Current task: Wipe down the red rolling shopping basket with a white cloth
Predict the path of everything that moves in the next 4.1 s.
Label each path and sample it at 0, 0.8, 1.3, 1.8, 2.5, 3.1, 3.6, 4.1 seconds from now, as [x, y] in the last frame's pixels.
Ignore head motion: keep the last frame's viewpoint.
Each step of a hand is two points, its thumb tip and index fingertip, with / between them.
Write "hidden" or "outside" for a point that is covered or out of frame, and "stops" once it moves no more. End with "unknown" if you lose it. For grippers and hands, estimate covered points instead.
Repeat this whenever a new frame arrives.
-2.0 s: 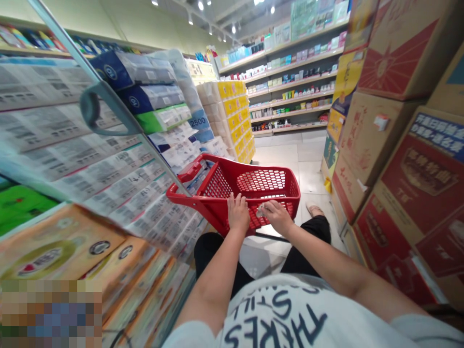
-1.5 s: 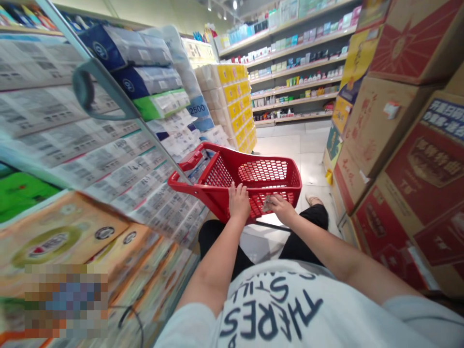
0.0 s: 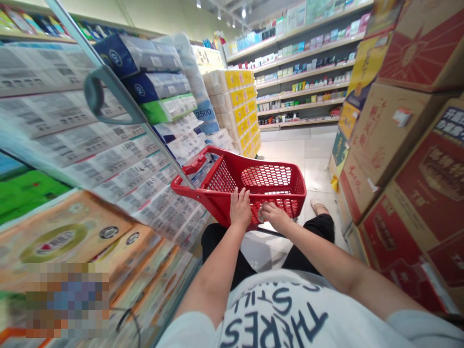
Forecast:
white cloth: [261, 214] [268, 208] [262, 211] [258, 205] [258, 208] [259, 204] [265, 215] [263, 205]
right hand: [263, 212]/[258, 210] [273, 211]/[268, 209] [265, 210]/[259, 209] [267, 211]/[256, 208] [263, 213]/[254, 210] [263, 214]/[258, 213] [266, 217]/[262, 215] [269, 211]/[263, 209]

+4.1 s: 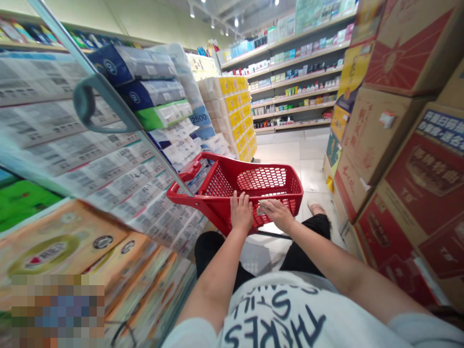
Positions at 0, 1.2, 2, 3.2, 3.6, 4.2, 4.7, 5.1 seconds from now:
red plastic shopping cart: [244, 190] [245, 192] [247, 189] [248, 188] [256, 182] [260, 181] [265, 180] [265, 184]
white cloth: [261, 209] [276, 216] [282, 206] [285, 205] [265, 200] [251, 211] [248, 212] [249, 216]
left hand: [250, 203]/[249, 196] [250, 203]/[250, 196] [255, 201]/[252, 193] [252, 200]/[249, 191] [267, 206]/[261, 194] [257, 213]/[253, 204] [252, 218]/[250, 212] [254, 221]/[251, 217]
right hand: [266, 214]/[261, 213] [275, 216]/[271, 216] [287, 211]/[281, 209] [293, 206]/[285, 197] [273, 209]/[264, 194] [271, 219]/[258, 209] [271, 214]/[264, 208] [271, 216]/[259, 210]

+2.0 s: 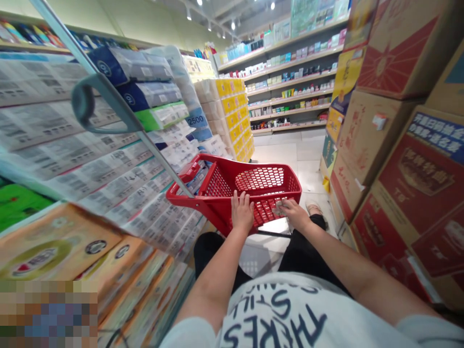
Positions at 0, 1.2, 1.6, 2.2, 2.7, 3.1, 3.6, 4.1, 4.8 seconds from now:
red plastic shopping cart: [244, 191] [245, 191] [253, 185] [257, 183] [262, 183] [262, 186] [259, 186] [252, 185] [247, 189]
white cloth: [279, 208] [282, 207] [262, 203] [248, 214] [245, 214] [246, 219] [250, 227] [252, 239] [246, 228]
left hand: [252, 204]/[249, 196] [249, 202]/[246, 194] [265, 209]/[258, 197] [254, 216]/[250, 207] [250, 221]/[248, 215] [251, 224]/[248, 220] [252, 229]/[247, 221] [252, 234]/[250, 230] [238, 211]/[241, 212]
right hand: [284, 213]/[278, 212] [290, 208]/[282, 199] [270, 212]/[261, 197] [268, 222]/[256, 212] [268, 217]/[261, 211] [268, 219]/[256, 212] [266, 219]/[253, 212] [262, 221]/[250, 215] [253, 230]/[244, 227]

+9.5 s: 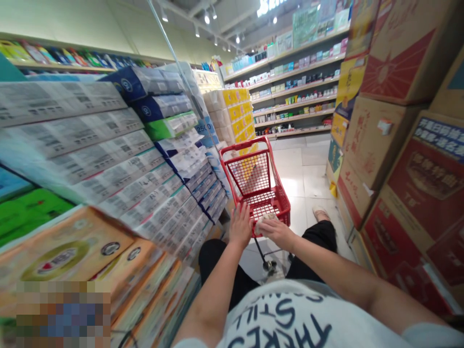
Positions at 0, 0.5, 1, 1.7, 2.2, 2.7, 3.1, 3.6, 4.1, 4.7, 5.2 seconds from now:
left hand: [251, 218]/[249, 206] [251, 235]/[247, 219] [249, 238]/[248, 221] [252, 236]/[251, 218] [248, 231]/[251, 216] [249, 224]/[248, 213] [249, 227]/[247, 215] [249, 226]/[248, 213] [244, 227]/[252, 210] [242, 232]/[250, 212] [246, 231]/[250, 212]
right hand: [263, 232]/[257, 228] [259, 234]/[254, 231] [258, 237]/[254, 236] [261, 234]/[258, 233] [256, 231]/[251, 229] [257, 228]/[250, 226] [256, 226]/[249, 225] [257, 227]/[250, 226] [263, 227]/[256, 227] stops

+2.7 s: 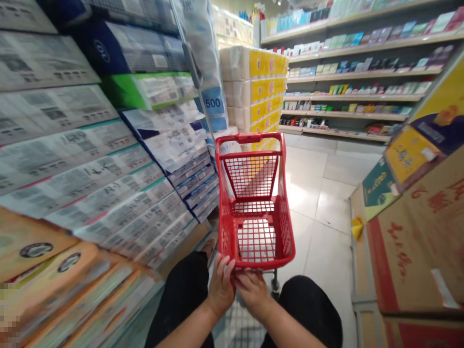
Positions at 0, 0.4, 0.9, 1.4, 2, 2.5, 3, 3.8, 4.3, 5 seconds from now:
red plastic shopping cart: [254, 205] [255, 204] [258, 203] [259, 212] [256, 219] stops
white cloth: hidden hidden hidden [244, 281] [239, 280] [244, 276] [249, 280] [248, 289] [251, 288] [249, 285]
left hand: [231, 270]/[233, 259] [229, 275]/[231, 261] [230, 273]/[234, 259] [222, 278]/[241, 258] [217, 286]/[237, 261] [223, 284]/[237, 260] [223, 289]/[238, 263] [227, 289]/[238, 264] stops
right hand: [240, 283]/[232, 274] [239, 284]/[230, 276] [241, 282]/[231, 275] [249, 289]/[239, 283] [247, 287]/[237, 282] [249, 286]/[238, 279] [251, 286]/[241, 279] [253, 289]/[242, 281] [256, 288]/[246, 283] [257, 285]/[248, 279]

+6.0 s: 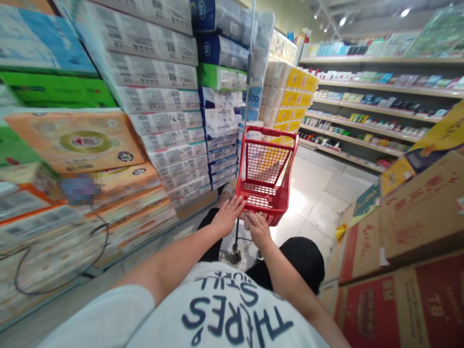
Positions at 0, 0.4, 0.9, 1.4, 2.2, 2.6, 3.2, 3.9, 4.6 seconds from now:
white cloth: [246, 221] [244, 220] [246, 221] [245, 222] [249, 224] [254, 223] [254, 230] [246, 225] [247, 231]
left hand: [231, 217]/[245, 202] [231, 217]/[245, 201] [240, 216]/[245, 201] [241, 217]/[245, 201] [240, 218]/[244, 202] [241, 216]/[245, 202] [236, 214]/[244, 203] [243, 215]/[250, 203] [240, 227]/[252, 212]
right hand: [249, 223]/[244, 217] [247, 220]/[242, 216] [247, 220]/[242, 214] [246, 221]/[242, 217] [254, 222]/[249, 217] [258, 223]/[253, 218] [255, 226]/[250, 223] [252, 225]/[248, 220] [249, 230]/[244, 225]

